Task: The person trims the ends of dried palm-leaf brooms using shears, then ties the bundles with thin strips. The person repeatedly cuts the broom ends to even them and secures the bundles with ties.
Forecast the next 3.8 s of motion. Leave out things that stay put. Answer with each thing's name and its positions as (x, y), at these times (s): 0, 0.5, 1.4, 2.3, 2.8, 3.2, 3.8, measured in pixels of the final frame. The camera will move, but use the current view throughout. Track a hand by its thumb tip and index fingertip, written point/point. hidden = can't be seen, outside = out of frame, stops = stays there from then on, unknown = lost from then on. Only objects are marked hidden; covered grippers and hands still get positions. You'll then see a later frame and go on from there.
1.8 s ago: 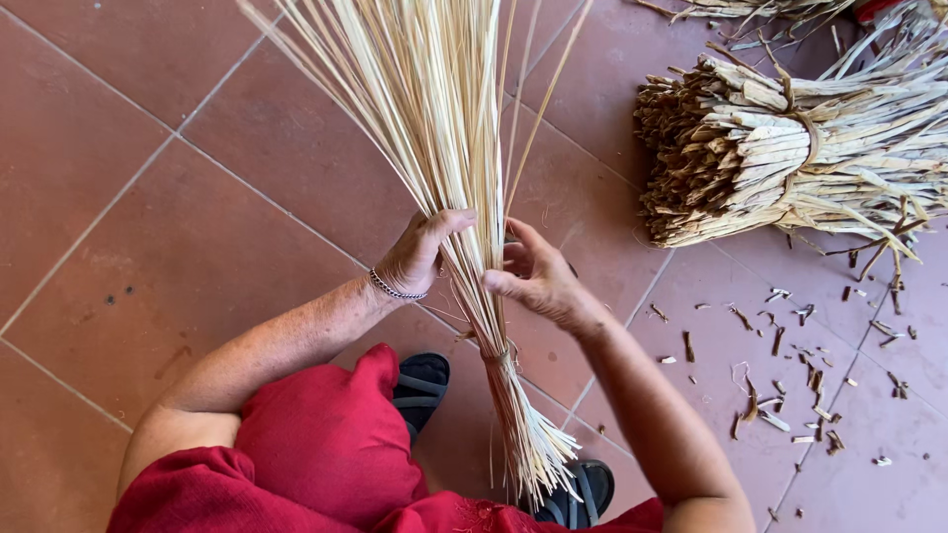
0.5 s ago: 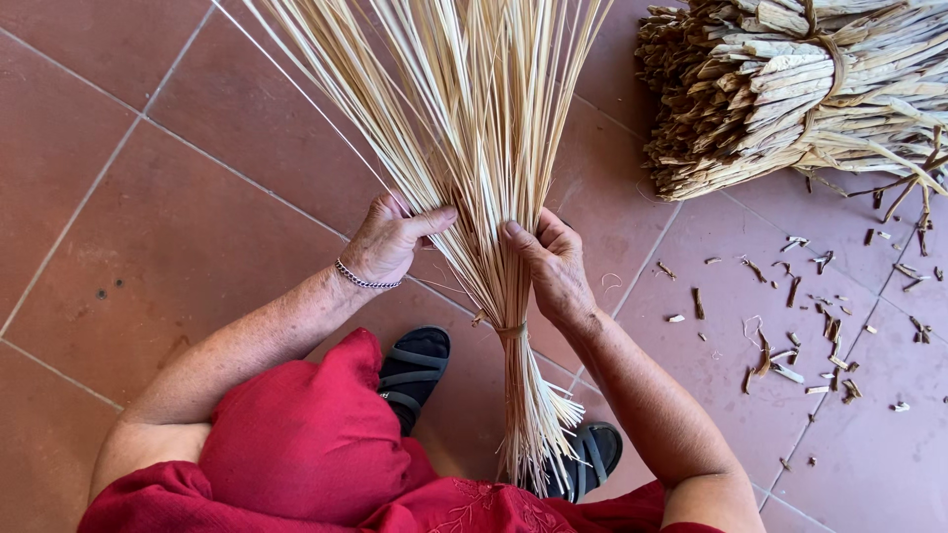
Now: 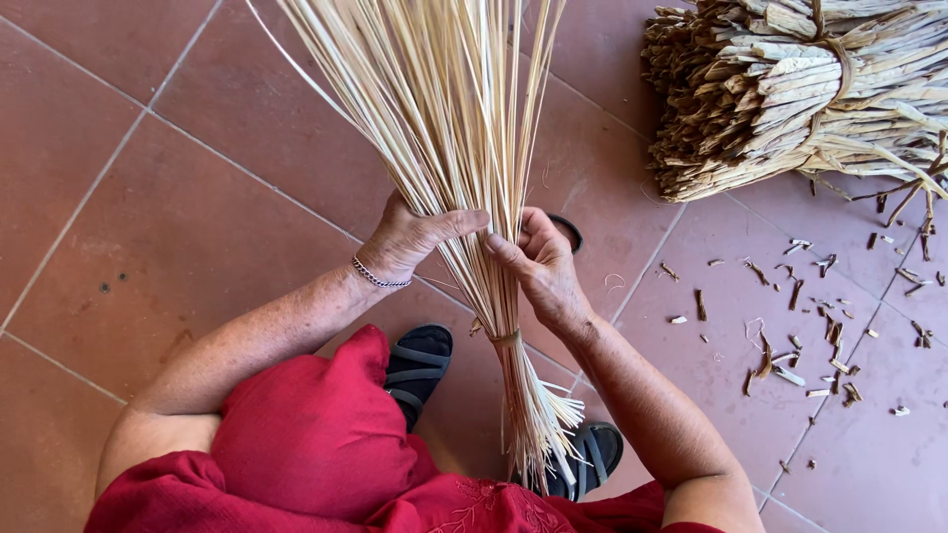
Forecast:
tied bundle of thin pale palm strips: (477, 222) (470, 219) (448, 216) (446, 222) (451, 224) (443, 221) (443, 223)
left hand: (476, 216)/(474, 187) (455, 213)/(459, 184) (469, 217)/(472, 193) (469, 222)/(471, 202) (471, 228)/(474, 204) (464, 224)/(466, 204) (464, 229)/(465, 207)
right hand: (496, 236)/(498, 217) (502, 231)/(492, 229) (481, 255)/(497, 227) (497, 223)/(494, 221) (495, 216)/(496, 219) (517, 205)/(508, 216) (485, 215)/(481, 214)

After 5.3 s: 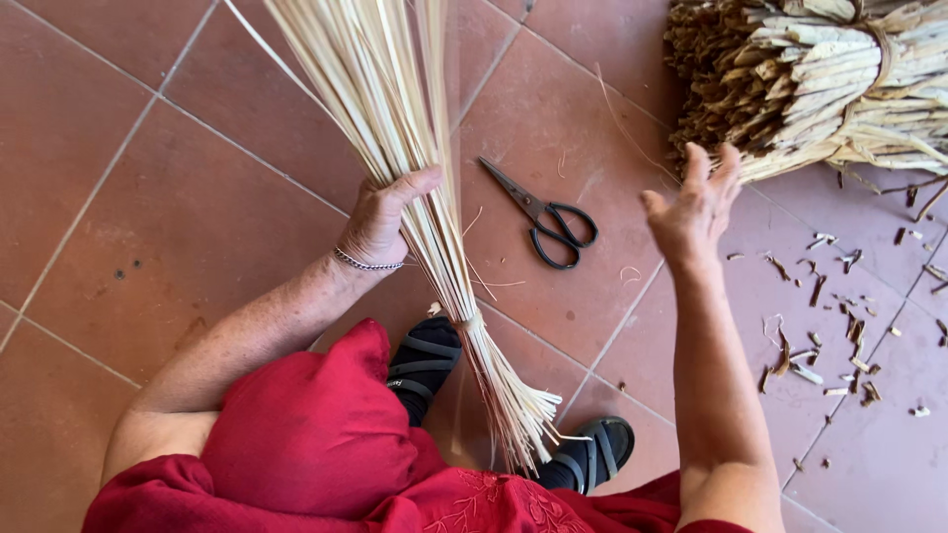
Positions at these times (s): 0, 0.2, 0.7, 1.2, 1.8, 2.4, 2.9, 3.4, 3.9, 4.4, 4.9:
tied bundle of thin pale palm strips: (419, 200) (439, 201) (468, 206) (475, 210) (482, 219) (496, 217) stops
left hand: (430, 171)/(436, 164) (447, 182)/(450, 164) (436, 173)/(441, 159) (423, 166)/(430, 150) (464, 216)/(465, 183) (443, 213)/(447, 198) (468, 207)/(464, 189) (443, 208)/(450, 191) (435, 212)/(437, 188) (456, 206)/(457, 200) (486, 237)/(483, 203)
right hand: (635, 174)/(664, 146) (523, 224)/(530, 184) (502, 222)/(493, 218) (516, 213)/(505, 207) (504, 224)/(499, 209) (532, 211)/(522, 191) (478, 254)/(491, 214) (518, 232)/(513, 214) (519, 232)/(513, 213) (479, 271)/(507, 197) (501, 254)/(494, 241)

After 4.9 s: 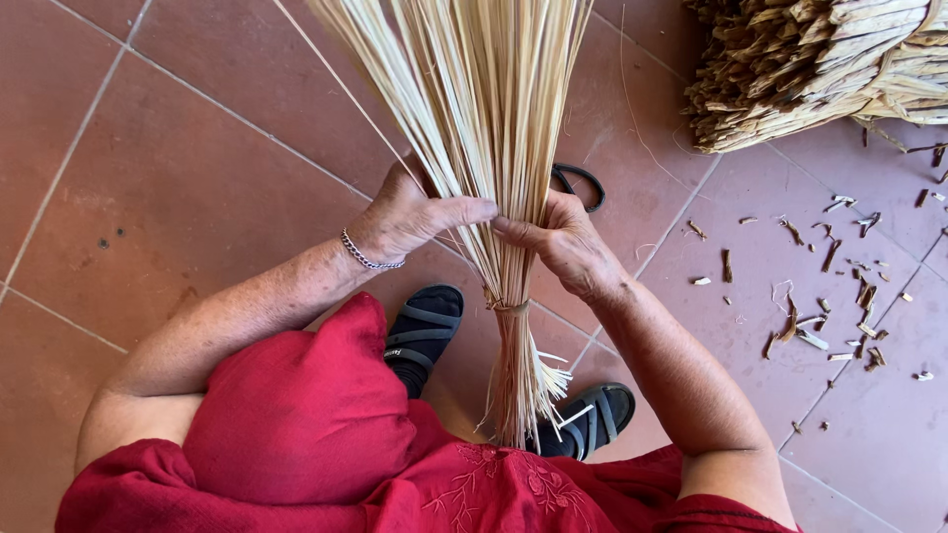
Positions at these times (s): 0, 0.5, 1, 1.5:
left hand: (485, 206)/(483, 169) (461, 208)/(467, 176) (474, 207)/(472, 169) (470, 201)/(467, 172)
right hand: (501, 225)/(494, 210) (514, 220)/(510, 203) (512, 227)/(511, 206) (500, 230)/(503, 187)

